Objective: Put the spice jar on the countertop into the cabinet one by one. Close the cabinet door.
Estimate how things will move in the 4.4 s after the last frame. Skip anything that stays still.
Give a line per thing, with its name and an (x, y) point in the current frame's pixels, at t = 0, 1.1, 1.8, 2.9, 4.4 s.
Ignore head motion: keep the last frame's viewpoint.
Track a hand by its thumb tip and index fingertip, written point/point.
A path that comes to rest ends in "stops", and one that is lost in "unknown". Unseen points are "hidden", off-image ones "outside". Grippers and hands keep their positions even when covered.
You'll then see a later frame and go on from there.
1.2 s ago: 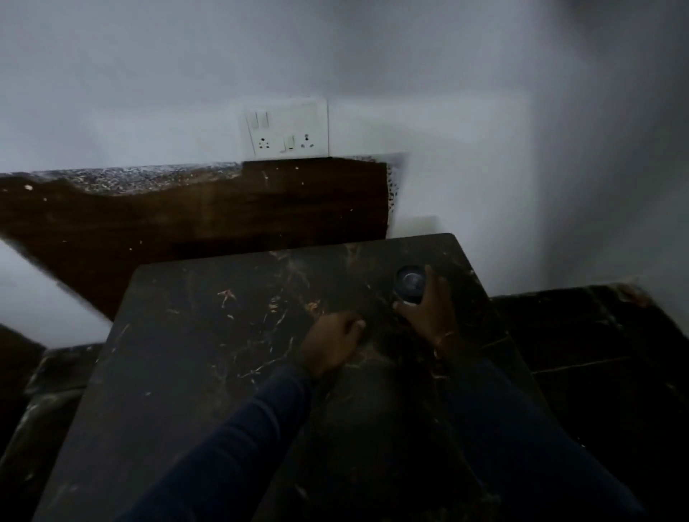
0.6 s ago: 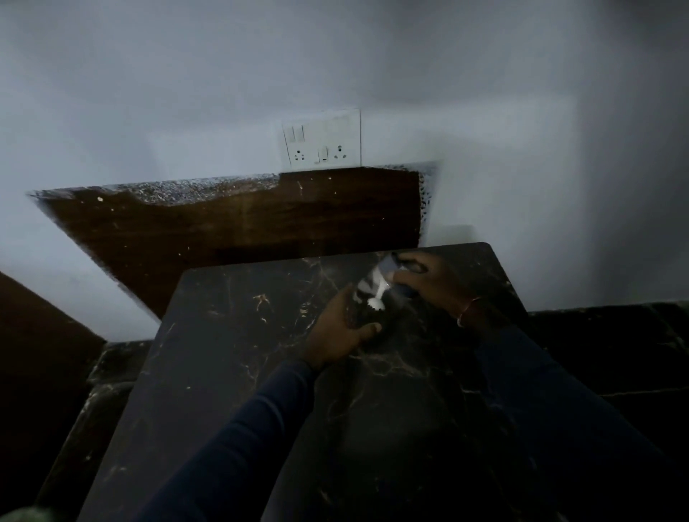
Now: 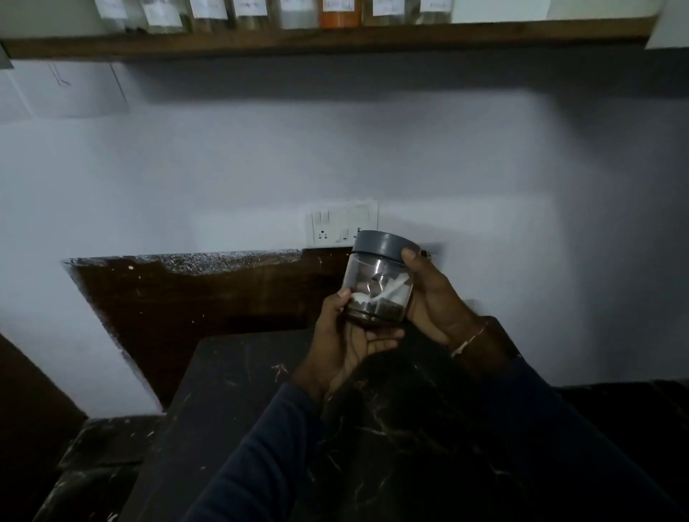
black pepper jar with grey lid: (380, 279) (376, 271) outside outside outside
left hand: (360, 290)/(386, 293) (357, 266)/(370, 268) outside/(473, 4) (467, 9)/(430, 55) (214, 8)/(202, 37)
right hand: (396, 254)/(375, 248) (398, 250)/(397, 235) outside outside outside

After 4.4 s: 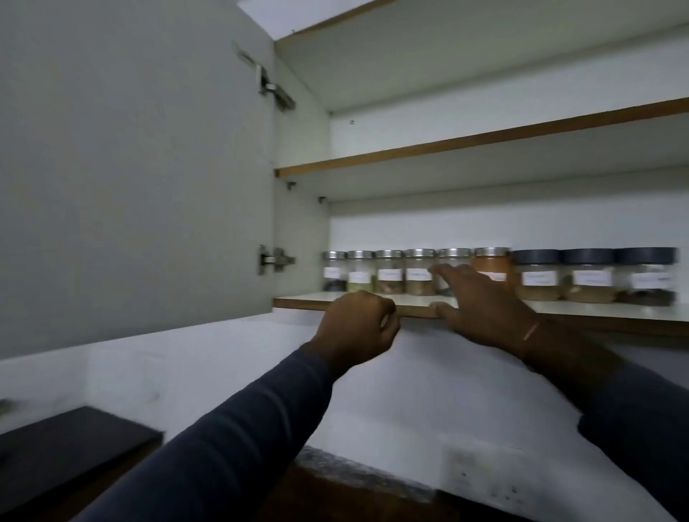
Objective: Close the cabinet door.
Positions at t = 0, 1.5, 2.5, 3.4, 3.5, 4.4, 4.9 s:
wooden cabinet door with white inside: (129, 172) (332, 182) (349, 186) (429, 178) stops
left hand: (392, 310)/(379, 322) (350, 233)/(341, 174) (477, 269)/(458, 229) outside outside unknown
right hand: (430, 302)/(427, 269) (334, 159)/(329, 183) (481, 211)/(470, 228) outside outside unknown

